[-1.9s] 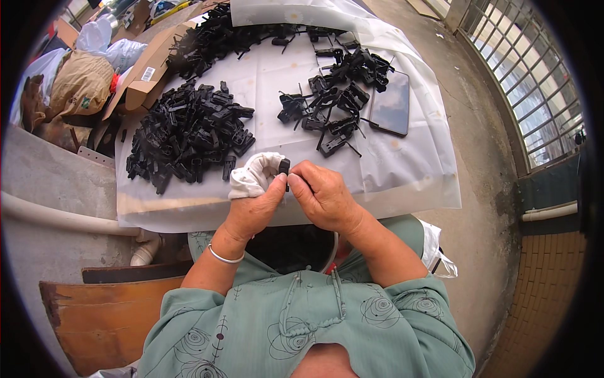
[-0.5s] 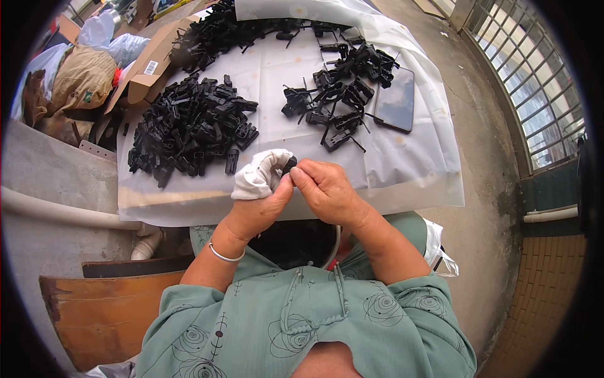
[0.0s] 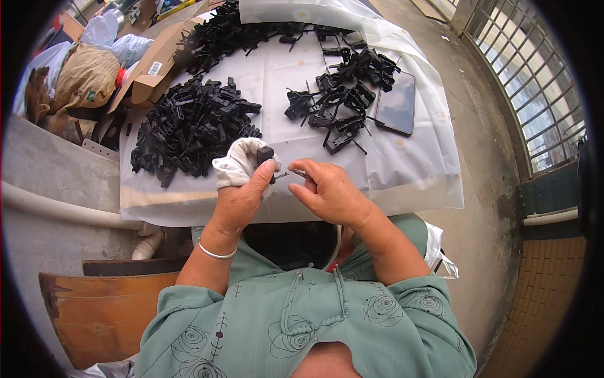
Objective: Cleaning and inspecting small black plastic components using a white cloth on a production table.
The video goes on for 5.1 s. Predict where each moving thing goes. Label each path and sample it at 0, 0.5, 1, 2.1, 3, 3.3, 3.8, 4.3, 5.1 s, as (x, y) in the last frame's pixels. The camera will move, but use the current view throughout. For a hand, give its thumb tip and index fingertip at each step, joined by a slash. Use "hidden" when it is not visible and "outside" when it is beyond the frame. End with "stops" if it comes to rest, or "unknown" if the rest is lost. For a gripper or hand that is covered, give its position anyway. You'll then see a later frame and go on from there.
black plastic clip: (266, 159) (273, 162) (284, 174) (292, 174) (274, 111) stops
black plastic clip: (339, 142) (339, 142) (339, 142) (339, 142) (305, 154) (310, 170) (304, 180) (304, 170) (287, 169)
left hand: (273, 162)/(265, 149) (274, 161)/(282, 140) (288, 185)/(298, 163) (296, 184)/(303, 166) (302, 175)/(296, 150) (299, 174)/(308, 152) (303, 186)/(308, 166) (304, 178)/(304, 157) (288, 174)/(291, 149)
right hand: (295, 180)/(297, 177) (305, 182)/(305, 174) (302, 179)/(307, 173) (300, 179)/(307, 187) (309, 178)/(319, 186) (296, 205)/(311, 197) (306, 172)/(319, 174) (306, 169)/(311, 183) (306, 179)/(309, 172)

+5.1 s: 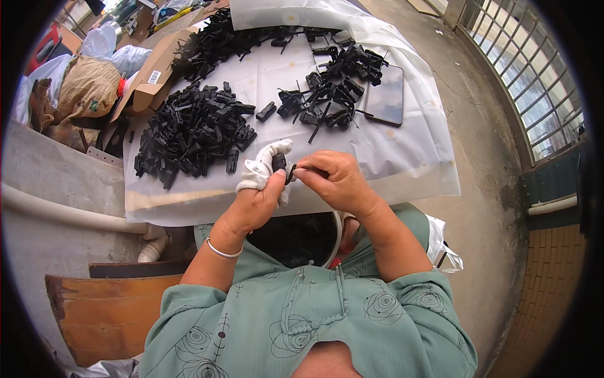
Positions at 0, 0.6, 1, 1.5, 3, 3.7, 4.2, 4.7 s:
black plastic clip: (279, 164) (287, 174) (280, 169) (278, 170) (273, 172) hidden hidden hidden
black plastic clip: (311, 118) (311, 118) (311, 118) (311, 118) (311, 118) (280, 149) (286, 156) (287, 160)
left hand: (281, 170)/(284, 146) (291, 185)/(301, 168) (288, 179)/(294, 160) (283, 176)/(292, 158) (278, 180)/(284, 163) (287, 161)/(276, 139) (285, 160)/(289, 145) (289, 171)/(289, 155)
right hand: (298, 173)/(301, 167) (290, 169)/(303, 175) (294, 172)/(300, 180) (292, 174)/(297, 184) (286, 171)/(297, 180) (293, 173)/(301, 181) (284, 184)/(298, 179) (297, 162)/(302, 172)

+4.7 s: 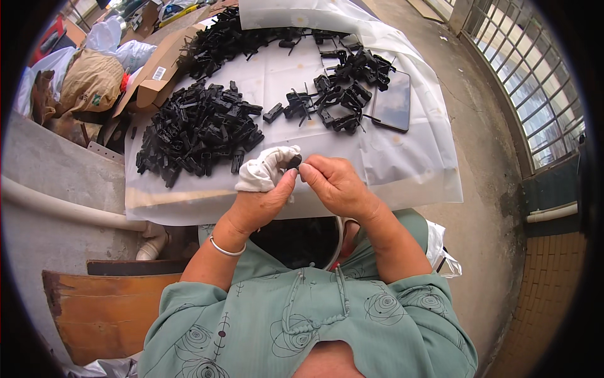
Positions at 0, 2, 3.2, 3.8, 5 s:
black plastic clip: (345, 122) (326, 127) (307, 149) (303, 158) (298, 170)
left hand: (295, 173)/(295, 157) (283, 159)/(274, 130) (299, 156)/(293, 138) (299, 171)/(300, 152) (299, 182)/(309, 165)
right hand: (304, 165)/(308, 175) (351, 133)/(357, 137) (299, 177)/(313, 175) (310, 167)/(317, 176) (306, 174)/(310, 163)

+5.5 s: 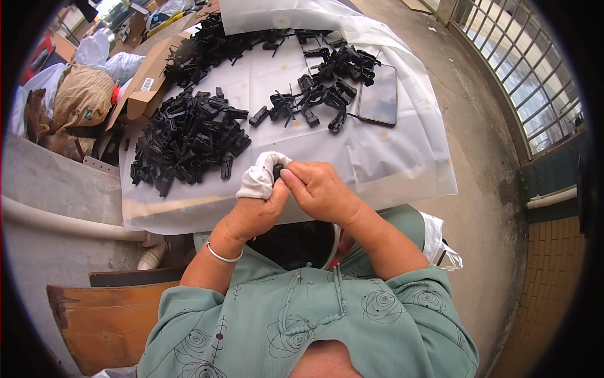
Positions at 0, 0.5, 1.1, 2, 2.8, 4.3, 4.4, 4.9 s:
black plastic clip: (337, 122) (333, 125) (296, 180) (286, 164) (284, 164) (277, 171) (272, 171) (265, 171)
left hand: (282, 180)/(288, 163) (223, 129)/(212, 94) (289, 162)/(302, 161) (289, 174)/(287, 157) (284, 173)/(283, 154) (279, 178)/(286, 165) (275, 178)/(282, 164) (269, 181)/(277, 164)
right hand: (283, 174)/(293, 181) (321, 128)/(329, 123) (303, 169)/(296, 169) (293, 168)/(302, 177) (287, 166)/(294, 177) (283, 172)/(291, 182) (278, 170)/(285, 181) (273, 176)/(280, 183)

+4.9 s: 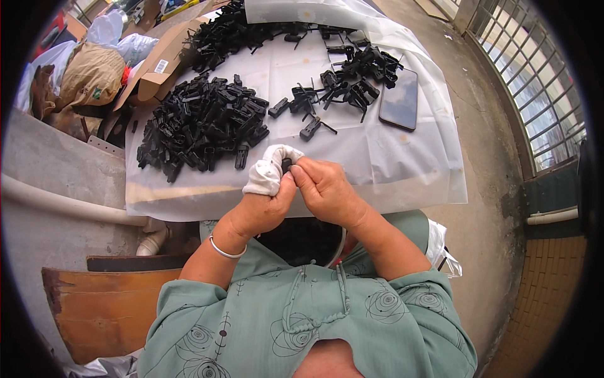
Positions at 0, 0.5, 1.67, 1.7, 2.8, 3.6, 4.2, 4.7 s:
black plastic clip: (311, 129) (311, 129) (279, 203) (285, 208) (251, 191) (261, 185) hidden hidden
black plastic clip: hidden hidden (293, 117) (293, 117) (293, 117) (293, 117) (293, 117) (286, 149)
left hand: (288, 175)/(297, 158) (281, 176)/(288, 161) (283, 204)/(280, 183) (285, 210)/(285, 189) (263, 197)/(257, 173) (271, 192)/(278, 172) (234, 134)/(220, 96) (286, 156)/(287, 142)
right hand: (292, 170)/(298, 178) (285, 171)/(289, 180) (286, 225)/(303, 222) (288, 221)/(306, 219) (284, 202)/(289, 203) (280, 189)/(288, 192) (314, 127)/(318, 125) (296, 166)/(299, 164)

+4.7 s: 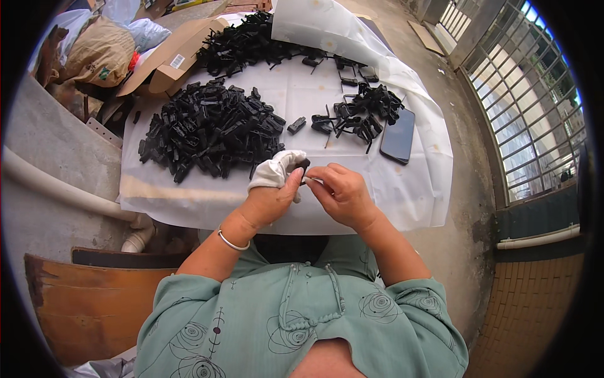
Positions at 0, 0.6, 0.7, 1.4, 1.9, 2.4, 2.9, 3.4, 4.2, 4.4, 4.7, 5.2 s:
black plastic clip: (302, 167) (311, 177) (308, 171) (292, 159) (300, 173) (304, 181) hidden hidden hidden hidden hidden hidden
black plastic clip: hidden hidden hidden hidden (349, 127) (349, 127) (349, 126) (306, 161) (311, 184) (306, 183) (310, 177) (296, 169)
left hand: (302, 173)/(302, 160) (309, 185)/(315, 170) (307, 183)/(310, 167) (297, 167)/(298, 145) (301, 184)/(309, 158) (306, 190)/(314, 178) (266, 141)/(267, 108) (305, 171)/(301, 155) (310, 186)/(314, 170) (307, 186)/(309, 168) (309, 183)/(311, 165) (300, 173)/(297, 150)
right hand: (311, 183)/(314, 182) (314, 174)/(322, 180) (316, 175)/(321, 183) (315, 186)/(314, 178) (322, 189)/(323, 186) (314, 185)/(319, 194) (328, 143)/(338, 148) (316, 183)/(324, 190) (314, 179)/(319, 191) (308, 175)/(312, 187) (312, 177)/(308, 193) (313, 183)/(312, 184)

